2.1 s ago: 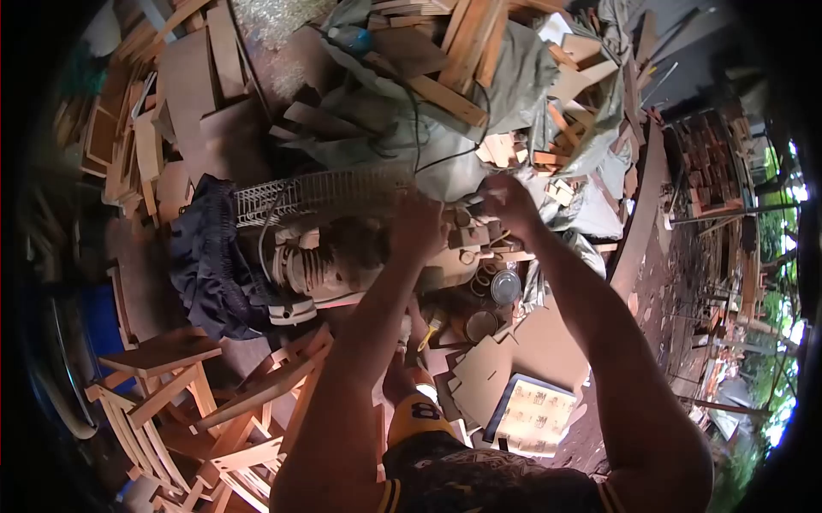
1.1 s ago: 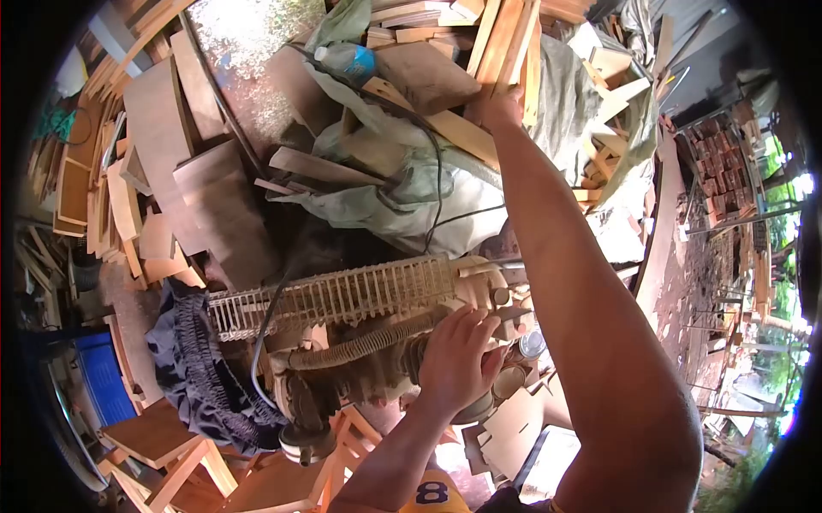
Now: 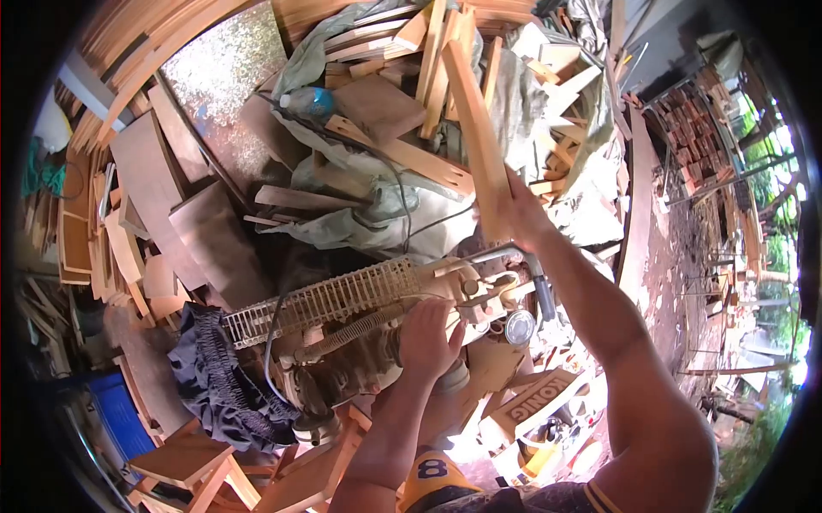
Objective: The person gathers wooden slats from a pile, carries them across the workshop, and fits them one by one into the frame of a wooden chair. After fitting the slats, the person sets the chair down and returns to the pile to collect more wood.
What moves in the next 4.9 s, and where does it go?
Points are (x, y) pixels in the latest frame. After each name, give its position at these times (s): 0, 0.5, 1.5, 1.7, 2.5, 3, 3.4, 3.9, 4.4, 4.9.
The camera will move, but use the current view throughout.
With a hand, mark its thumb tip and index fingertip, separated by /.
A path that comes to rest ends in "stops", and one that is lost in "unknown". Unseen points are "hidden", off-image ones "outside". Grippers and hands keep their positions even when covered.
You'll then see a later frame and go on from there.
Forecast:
bundle of wooden slats: (480, 144) (412, 271) (379, 237) (379, 237) (494, 324) (617, 429) (649, 483) (612, 369) (425, 192) (395, 159)
left hand: (462, 322)/(452, 305) (444, 293)/(430, 270) (443, 290)/(430, 282) (439, 288)/(429, 283) (498, 346)/(490, 316) (591, 416)/(603, 383) (638, 463)/(639, 438) (588, 356)/(587, 343) (424, 194)/(420, 187) (404, 185)/(405, 178)
right hand: (492, 199)/(494, 167) (461, 364)/(459, 306) (414, 128)/(436, 117) (438, 118)/(440, 118) (508, 368)/(515, 332) (568, 448)/(582, 400) (618, 478)/(619, 449) (566, 401)/(577, 349) (456, 111)/(463, 102) (450, 102)/(448, 100)

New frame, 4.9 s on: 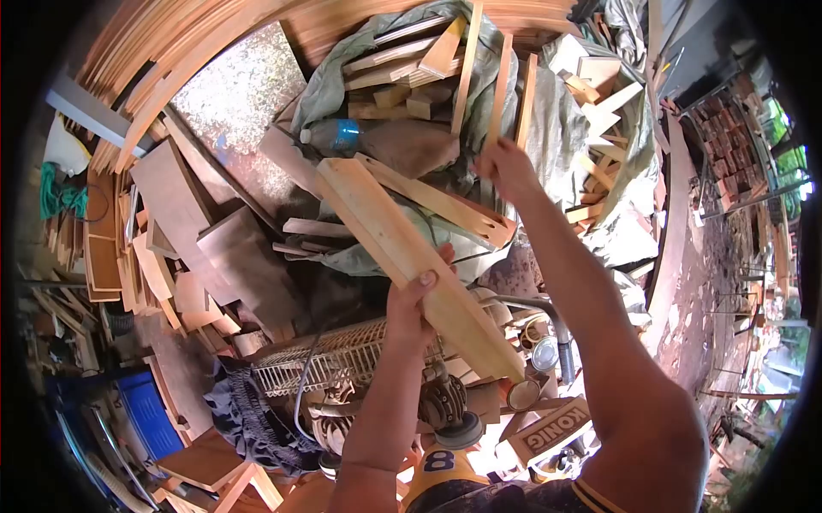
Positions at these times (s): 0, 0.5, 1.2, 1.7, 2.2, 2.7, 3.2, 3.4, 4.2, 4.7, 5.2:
bundle of wooden slats: (417, 267) (398, 254) (398, 250) (406, 241) (406, 257) (412, 258) (422, 263) (416, 263) (443, 275) (517, 338) (654, 501)
wooden slat: (497, 109) (397, 221) (409, 231) (417, 222) hidden hidden hidden hidden hidden hidden hidden
pale wooden slat: (467, 68) (467, 68) (467, 68) (495, 71) (419, 237) (429, 242) hidden hidden hidden hidden hidden
reddish wooden slat: (527, 103) (527, 103) (527, 103) (527, 103) (527, 103) (527, 103) (526, 117) (530, 139) (465, 241) hidden hidden
left hand: (429, 273)/(433, 249) (416, 270)/(425, 240) (353, 267)/(418, 230) (371, 269)/(425, 231) (362, 273)/(427, 223) (359, 268)/(432, 229) (361, 268)/(427, 227) (362, 270)/(426, 227) (378, 274)/(448, 228) (486, 339)/(540, 301) (634, 501)/(658, 464)
right hand: (485, 148)/(482, 142) (487, 330)/(483, 275) (465, 210)/(466, 213) (498, 98)/(488, 100) (465, 298)/(462, 251) (468, 308)/(466, 262) (511, 156)/(521, 157) (533, 183)/(522, 175) (497, 354)/(502, 303) (544, 413)/(555, 362) outside

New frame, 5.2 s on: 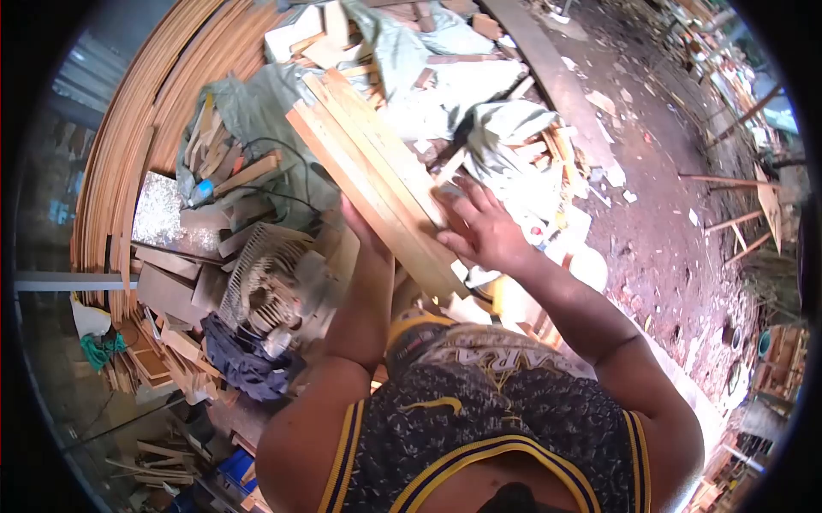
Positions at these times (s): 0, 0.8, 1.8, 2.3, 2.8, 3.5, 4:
bundle of wooden slats: (376, 180) (499, 175) (624, 398) (678, 388) (655, 390) (632, 348) (679, 309)
left hand: (336, 194)/(376, 158) (458, 185)/(499, 153) (596, 418)/(599, 366) (667, 415)/(661, 361) (638, 417)/(633, 364) (642, 380)/(619, 330) (701, 337)/(668, 305)
right hand: (443, 238)/(445, 193) (528, 316)/(542, 243) (629, 429)/(647, 396) (655, 416)/(673, 383) (650, 413)/(664, 387) (699, 296)/(703, 271) (710, 204)/(704, 187)

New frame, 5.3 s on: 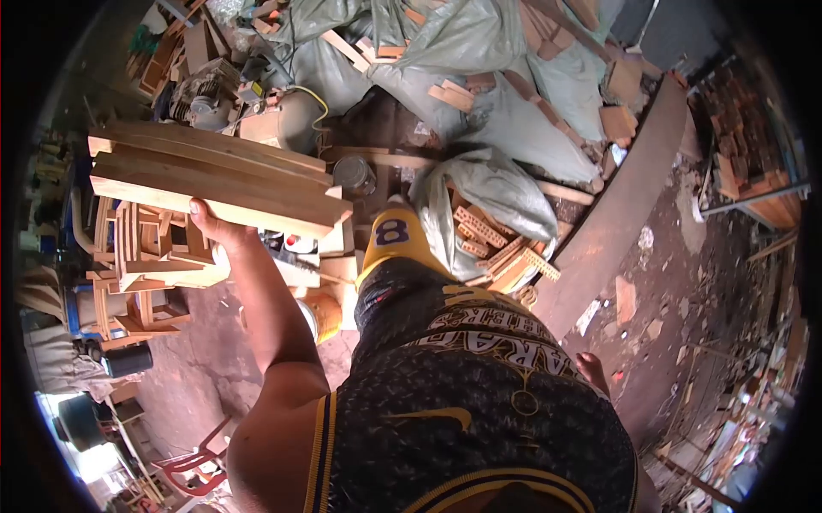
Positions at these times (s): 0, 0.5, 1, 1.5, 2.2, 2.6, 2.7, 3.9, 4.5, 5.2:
bundle of wooden slats: (216, 180) (175, 124) (195, 96) (235, 28) (255, 3) (258, 2) outside outside outside outside
left hand: (191, 208)/(197, 168) (162, 150)/(174, 132) (186, 104)/(199, 98) (239, 26)/(241, 36) outside/(249, 9) outside/(254, 7) outside outside outside outside
right hand: (574, 356)/(577, 353) (483, 91)/(488, 91) (427, 24)/(433, 28) (438, 43)/(445, 37) outside outside outside outside outside outside

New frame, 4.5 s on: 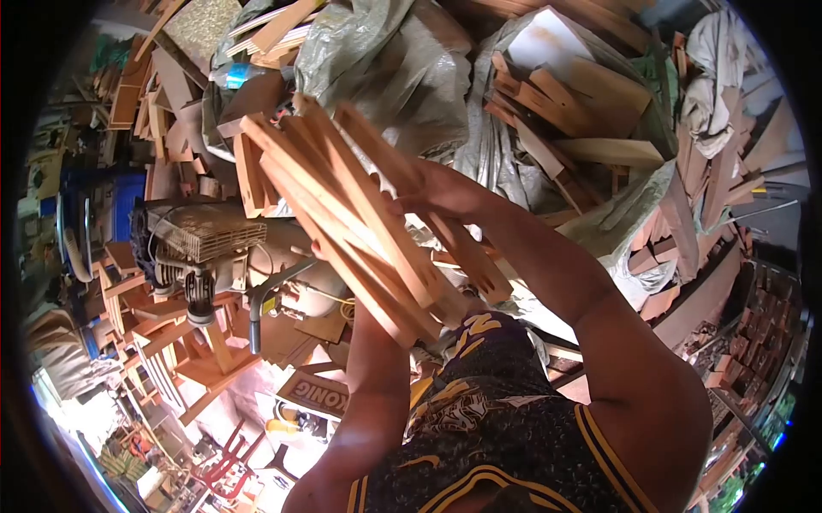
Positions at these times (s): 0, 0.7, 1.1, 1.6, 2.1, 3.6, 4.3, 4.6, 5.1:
bundle of wooden slats: (353, 224) (246, 334) (243, 416) (261, 453) (285, 512) outside outside outside outside
curved wooden slat: (372, 205) (257, 331) (232, 418) (241, 455) outside outside outside outside outside
plain narrow wooden slat: (417, 195) (499, 111) (496, 110) (492, 89) (517, 120) outside outside outside outside
wooden rail with pocket holes: (250, 173) (250, 173) (250, 173) (250, 173) (250, 173) (165, 426) (198, 463) (240, 465) (241, 460)
left hand: (313, 254)/(354, 180) (237, 374)/(245, 281) (243, 455)/(220, 382) (256, 492)/(223, 436) outside outside outside outside outside
right hand: (400, 200)/(398, 174) (478, 128)/(478, 105) (489, 124)/(480, 117) (498, 117)/(492, 107) (487, 135)/(478, 95) outside outside outside outside

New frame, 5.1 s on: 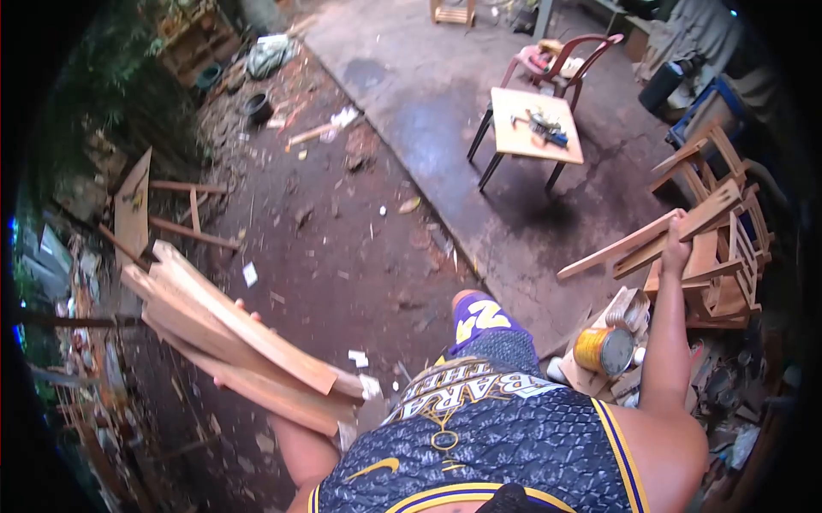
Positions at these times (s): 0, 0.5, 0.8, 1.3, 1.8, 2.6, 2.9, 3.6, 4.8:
bundle of wooden slats: (244, 344) (234, 163) (253, 76) (334, 10) outside outside outside outside outside
curved wooden slat: (242, 323) (237, 155) (251, 67) (338, 4) outside hidden hidden hidden hidden
plain narrow wooden slat: (620, 245) (504, 121) (470, 70) (505, 49) outside outside outside outside outside
wooden rail with pocket holes: (681, 228) (561, 143) (540, 120) (581, 128) (631, 85) (518, 4) outside outside (453, 18)
left hand: (217, 387)/(235, 301) (205, 170)/(222, 142) (227, 66)/(237, 57) outside outside outside outside outside outside
right hand: (676, 219)/(677, 211) (527, 93)/(531, 91) (502, 54)/(506, 52) (531, 40)/(536, 41) outside outside outside outside outside

